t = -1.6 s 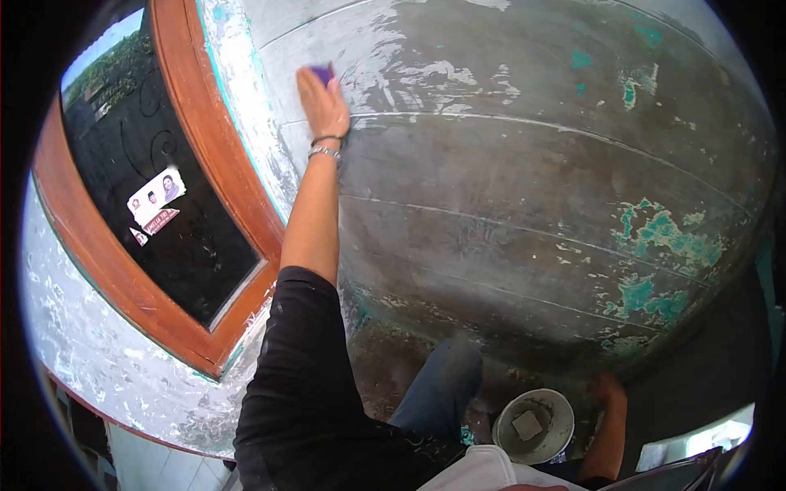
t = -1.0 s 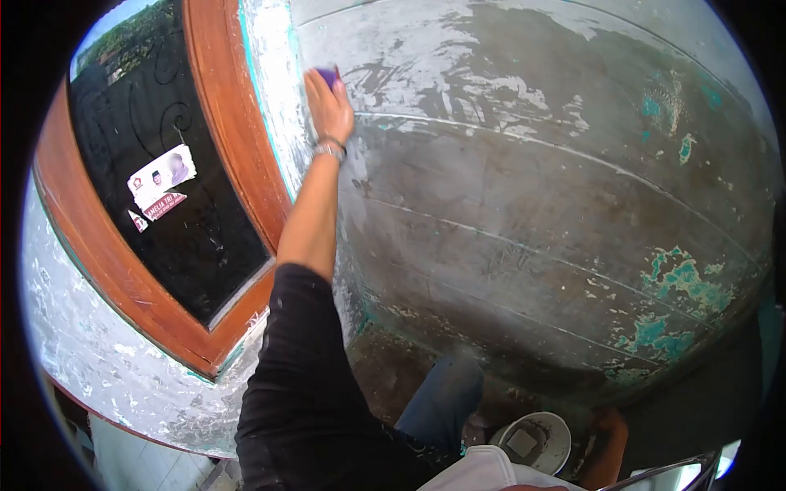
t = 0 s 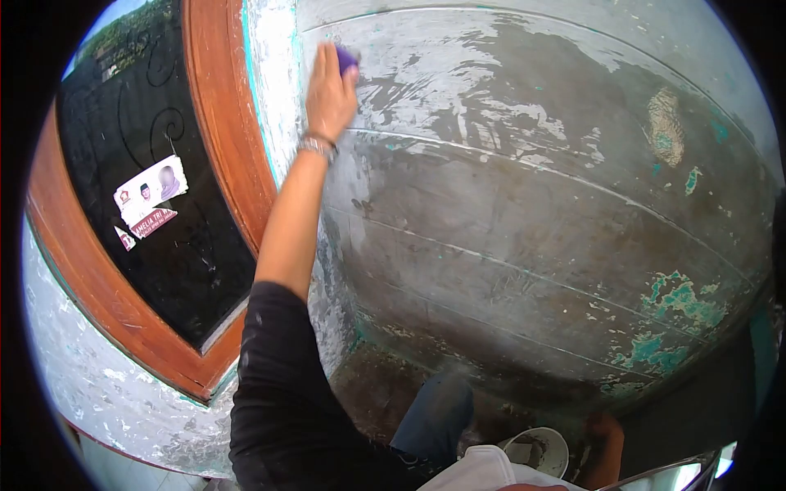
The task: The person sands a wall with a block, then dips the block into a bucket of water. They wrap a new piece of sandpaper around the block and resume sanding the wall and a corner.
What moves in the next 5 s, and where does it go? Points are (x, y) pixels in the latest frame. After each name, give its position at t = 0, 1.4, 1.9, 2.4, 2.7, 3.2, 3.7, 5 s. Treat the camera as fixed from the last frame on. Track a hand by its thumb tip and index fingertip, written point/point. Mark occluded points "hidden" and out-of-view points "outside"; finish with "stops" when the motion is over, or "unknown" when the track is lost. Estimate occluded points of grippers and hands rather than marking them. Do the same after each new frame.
purple sanding block with red sandpaper: (344, 60) (317, 41) (319, 80) (321, 78) (315, 59) (323, 100) (354, 46) (321, 62)
left hand: (354, 67)/(328, 44) (327, 42)/(311, 36) (328, 82)/(312, 71) (328, 79)/(312, 72) (323, 59)/(309, 55) (338, 113)/(319, 107) (370, 49)/(344, 38) (336, 57)/(318, 52)
right hand: (583, 429)/(587, 417) (574, 432)/(580, 423) (562, 432)/(569, 420) (561, 439)/(569, 429) (560, 436)/(568, 424) (556, 437)/(563, 425) (555, 443)/(562, 433) (565, 430)/(570, 418)

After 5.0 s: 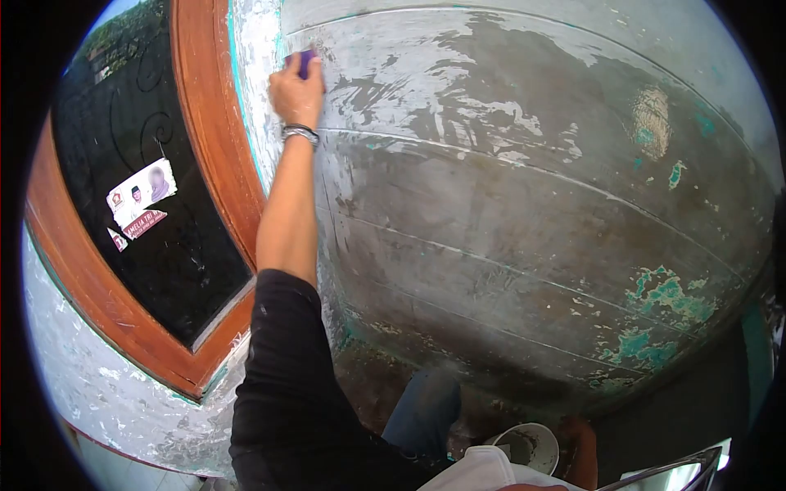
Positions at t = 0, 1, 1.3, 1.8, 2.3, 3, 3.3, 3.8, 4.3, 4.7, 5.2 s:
purple sanding block with red sandpaper: (303, 65) (501, 309) (541, 405) hidden hidden (526, 453) (531, 441) (520, 435) (500, 453) (505, 458) (510, 447)
left hand: (318, 59)/(301, 55) (487, 296)/(501, 284) (544, 397)/(549, 391) (504, 454)/(504, 451) (504, 458)/(508, 452) (537, 444)/(531, 451) (538, 426)/(542, 436) (525, 425)/(529, 430) (507, 434)/(509, 442) (516, 442)/(520, 450) (512, 430)/(511, 439)
right hand: (555, 425)/(561, 414) (560, 435)/(567, 422) (577, 424)/(583, 409) (594, 443)/(602, 427) (589, 443)/(596, 428) (592, 434)/(596, 421) (571, 425)/(580, 415) (527, 432)/(529, 427) (534, 448)/(523, 443) (524, 436)/(520, 435) (544, 436)/(534, 428)

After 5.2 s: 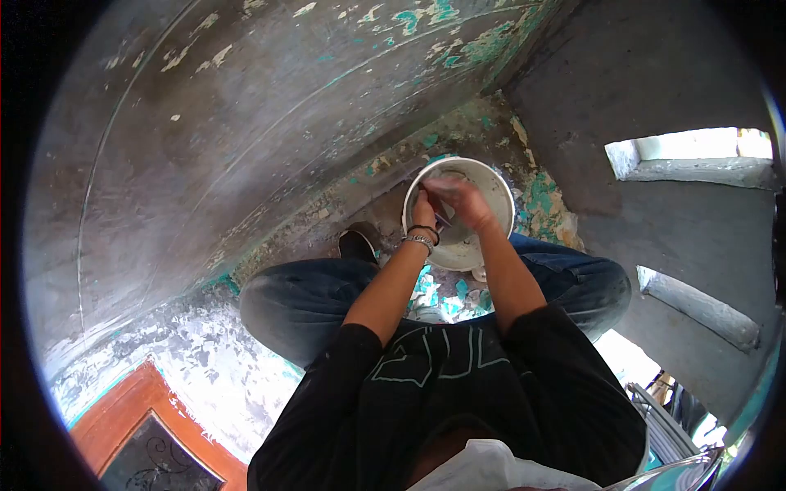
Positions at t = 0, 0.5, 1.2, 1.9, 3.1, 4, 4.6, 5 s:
purple sanding block with red sandpaper: (437, 209) (446, 200) (418, 189) hidden hidden hidden hidden hidden
left hand: (419, 185)/(431, 190) (433, 181)/(448, 177) (429, 201)/(425, 175) unknown
right hand: (460, 170)/(438, 167) (443, 187)/(439, 173) (439, 221)/(438, 213) (427, 217)/(431, 201) (424, 214)/(427, 205) stops

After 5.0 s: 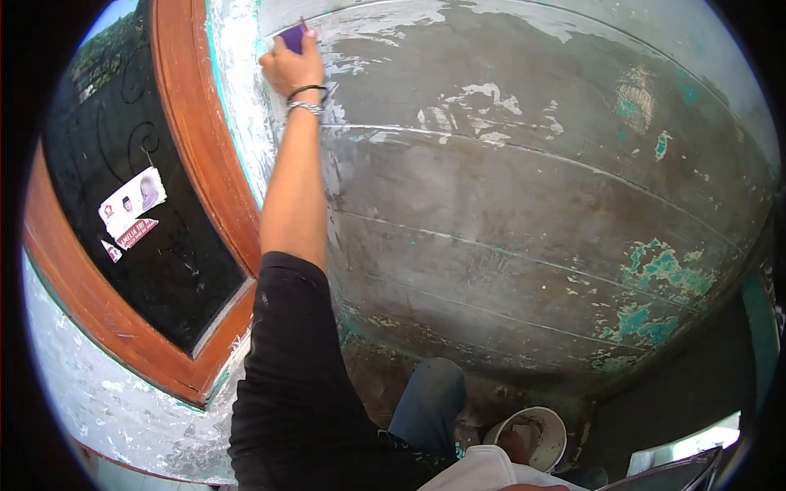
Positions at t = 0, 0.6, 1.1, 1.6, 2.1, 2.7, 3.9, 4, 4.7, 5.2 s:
purple sanding block with red sandpaper: (292, 39) (403, 38) (312, 163) (378, 149) (304, 126) (498, 20) (460, 5) (375, 11) (293, 60) (290, 137)
left hand: (317, 31)/(291, 37) (418, 49)/(390, 10) (330, 167)/(300, 153) (382, 147)/(347, 130) (324, 130)/(296, 118) (515, 32)/(478, 4) (479, 19)/outside (390, 21)/outside (301, 56)/(279, 46) (305, 130)/(279, 122)
right hand: (495, 432)/(496, 432) (493, 431)/(494, 431) (496, 439)/(496, 439) (496, 437)/(495, 437) (495, 440)/(496, 442) (493, 444)/(495, 444) (493, 428)/(497, 428) (494, 436)/(496, 436) (499, 447)/(500, 448) unknown

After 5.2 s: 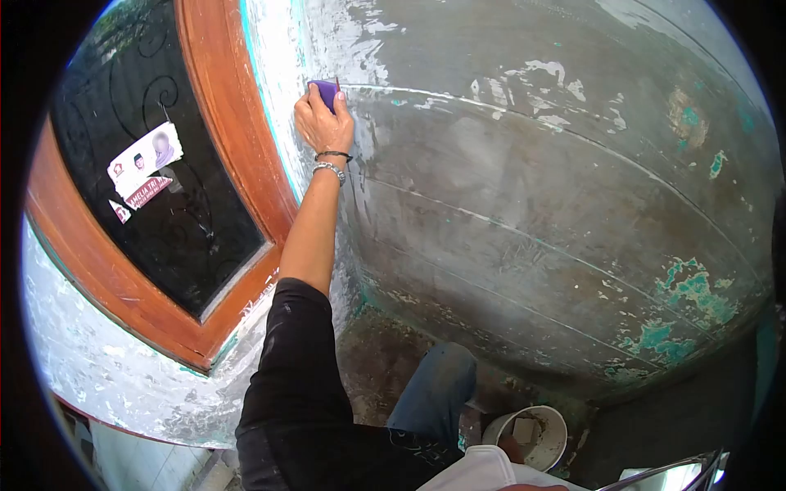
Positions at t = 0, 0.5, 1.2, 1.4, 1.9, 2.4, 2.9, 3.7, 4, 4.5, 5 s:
purple sanding block with red sandpaper: (324, 96) (322, 72) (321, 39) (316, 53) outside (308, 17) (331, 158) hidden hidden hidden hidden
left hand: (342, 89)/(314, 79) (324, 1)/outside (330, 40)/(311, 44) (331, 55)/(303, 46) (313, 4)/outside (321, 23)/(311, 20) (338, 168)/(327, 151) outside (334, 23)/(323, 3) outside unknown

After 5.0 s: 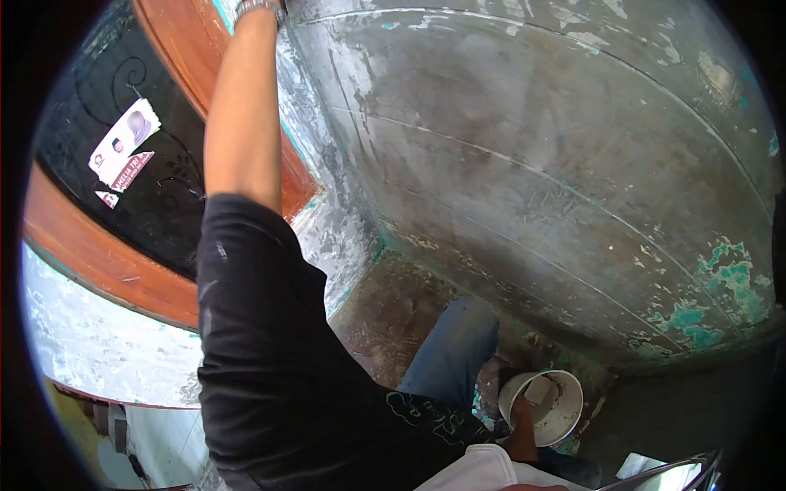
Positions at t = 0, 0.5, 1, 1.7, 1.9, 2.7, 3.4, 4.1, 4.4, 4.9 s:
purple sanding block with red sandpaper: hidden (320, 80) outside (347, 123) (364, 203) (567, 342) hidden hidden hidden hidden

